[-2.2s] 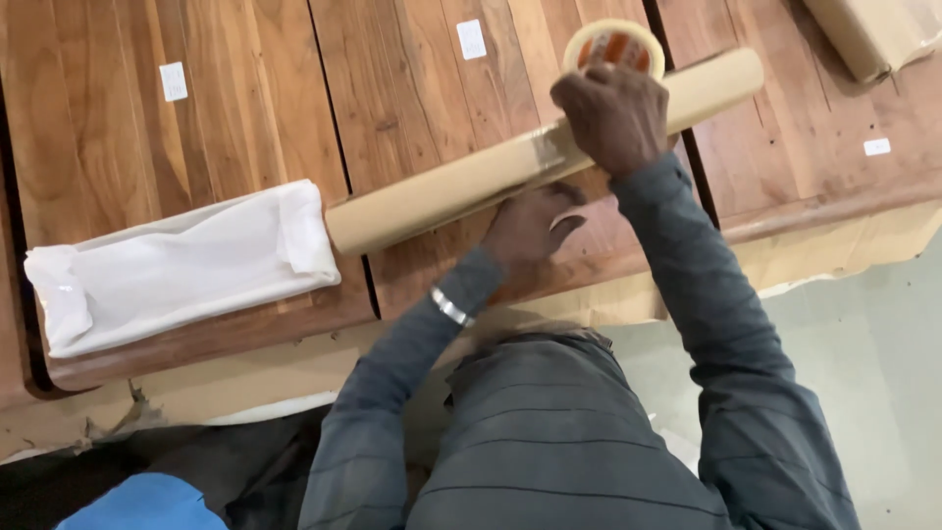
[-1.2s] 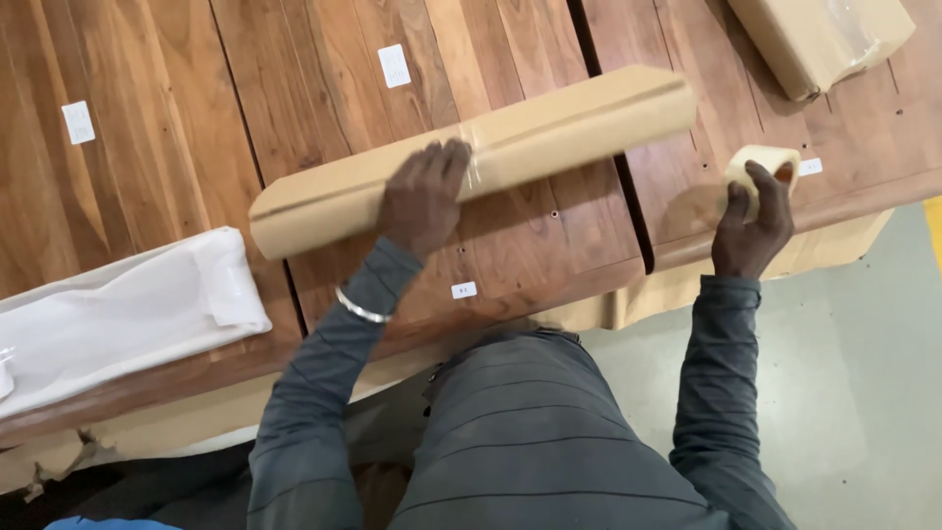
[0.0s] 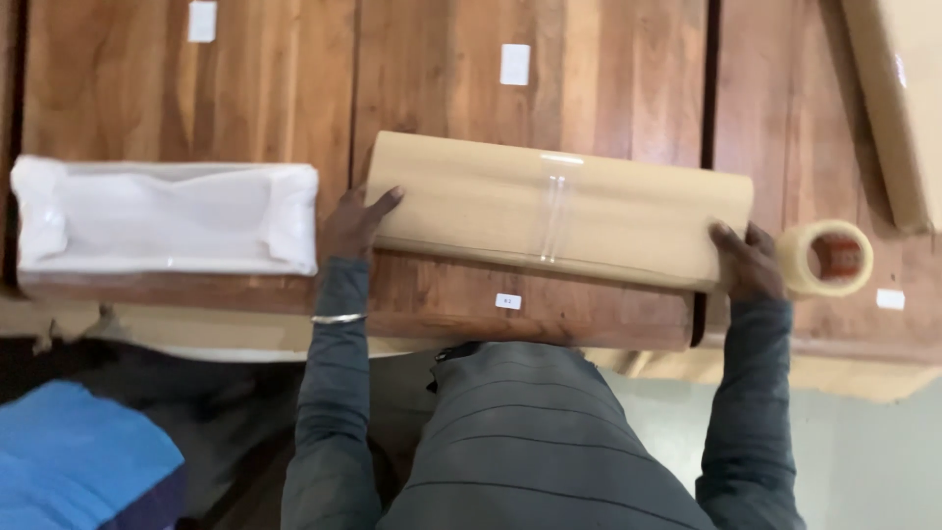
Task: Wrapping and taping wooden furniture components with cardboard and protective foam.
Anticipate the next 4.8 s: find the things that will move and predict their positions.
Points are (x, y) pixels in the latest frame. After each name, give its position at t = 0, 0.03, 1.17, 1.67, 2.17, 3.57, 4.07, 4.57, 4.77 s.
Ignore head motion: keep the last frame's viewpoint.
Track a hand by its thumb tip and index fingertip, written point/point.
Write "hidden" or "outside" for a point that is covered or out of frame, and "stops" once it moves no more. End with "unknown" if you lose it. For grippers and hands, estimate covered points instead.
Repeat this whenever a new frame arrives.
long cardboard-wrapped package: (559, 211) (559, 209) (545, 220) (522, 210) (534, 217) (549, 226) (561, 226) (547, 221) (548, 227)
left hand: (402, 193)/(390, 191) (403, 193)/(389, 190) (387, 199)/(378, 197) (394, 216)/(357, 201) (409, 215)/(360, 198) (454, 217)/(403, 213) (467, 211)/(398, 191) (462, 213)/(390, 189) (461, 214)/(384, 186)

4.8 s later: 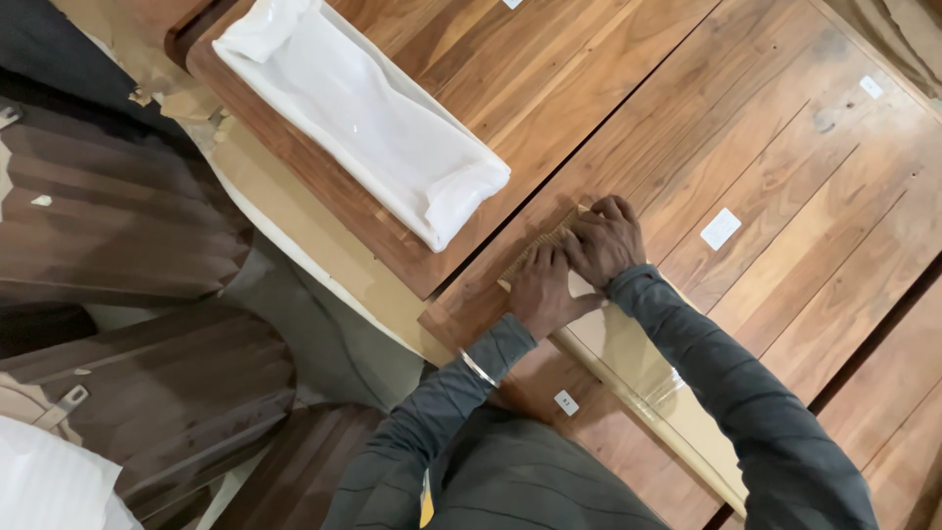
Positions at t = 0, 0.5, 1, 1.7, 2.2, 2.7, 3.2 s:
long cardboard-wrapped package: (674, 375) (681, 364) (673, 370) (674, 357) (666, 357) (682, 370) (666, 386)
left hand: (604, 304)/(564, 235) (606, 293)/(571, 247) (606, 291)/(573, 241) (581, 295)/(561, 264) (576, 324)/(535, 276) (567, 309)/(528, 263) (591, 305)/(572, 234)
right hand: (565, 236)/(572, 236) (582, 217)/(590, 199) (578, 227)/(585, 225) (579, 221)/(585, 227) (584, 219)/(590, 225) (569, 227)/(577, 232) (582, 238)/(581, 217)

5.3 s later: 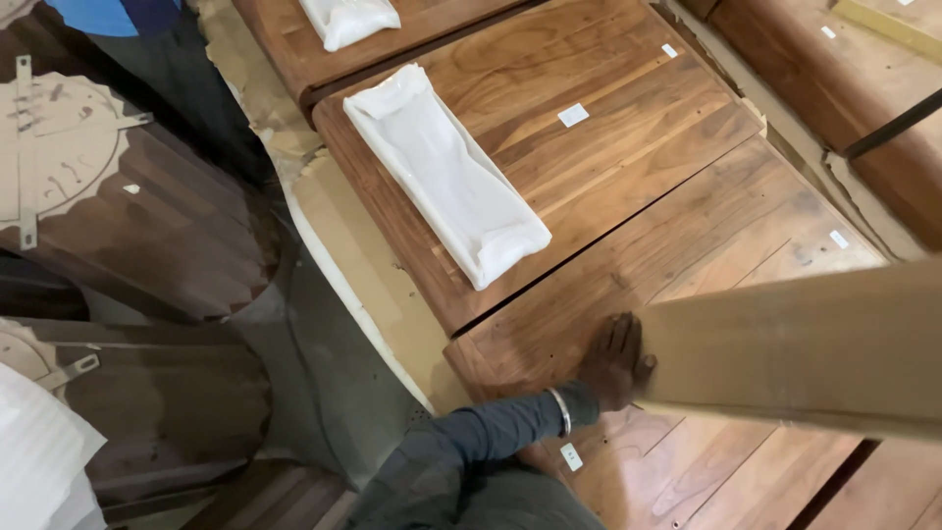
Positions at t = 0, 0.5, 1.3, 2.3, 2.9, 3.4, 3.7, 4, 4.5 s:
long cardboard-wrapped package: (810, 350) (800, 268) (800, 230) (807, 245) (817, 252) (807, 251) (807, 252) (837, 267) (841, 276)
left hand: (646, 360)/(632, 321) (716, 325)/(683, 249) (852, 145)/(845, 86) (856, 121)/(850, 99) (882, 182)/(901, 136) (896, 180)/(878, 156) (889, 179)/(863, 162) (925, 196)/(936, 168) outside/(932, 188)

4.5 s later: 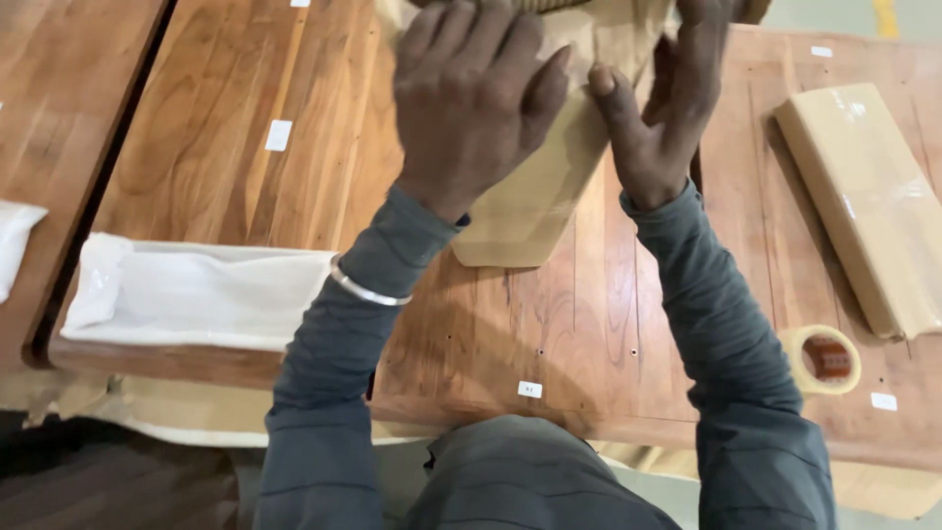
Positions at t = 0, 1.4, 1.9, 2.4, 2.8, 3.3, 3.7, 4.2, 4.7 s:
long cardboard-wrapped package: (545, 155) (476, 208) (502, 183) (509, 128) (498, 129) (475, 145) (450, 167) (453, 169) (523, 147)
roll of clear packing tape: (820, 361) (820, 361) (820, 361) (820, 361) (820, 361) (820, 361) (820, 361) (820, 361) (817, 381)
left hand: (559, 49)/(531, 27) (546, 20)/outside (556, 16)/outside outside outside (415, 38)/(422, 3) (426, 69)/(408, 59) (455, 128)/(435, 83) (489, 115)/(464, 90)

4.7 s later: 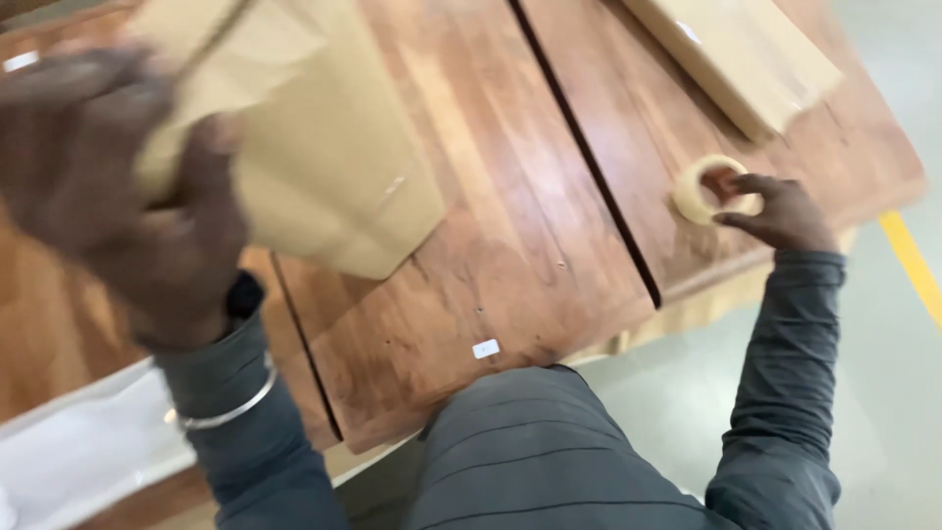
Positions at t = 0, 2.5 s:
long cardboard-wrapped package: (302, 140) (271, 253)
roll of clear packing tape: (715, 191) (8, 63)
left hand: (232, 126)/(182, 108) outside
right hand: (717, 214)/(733, 180) outside

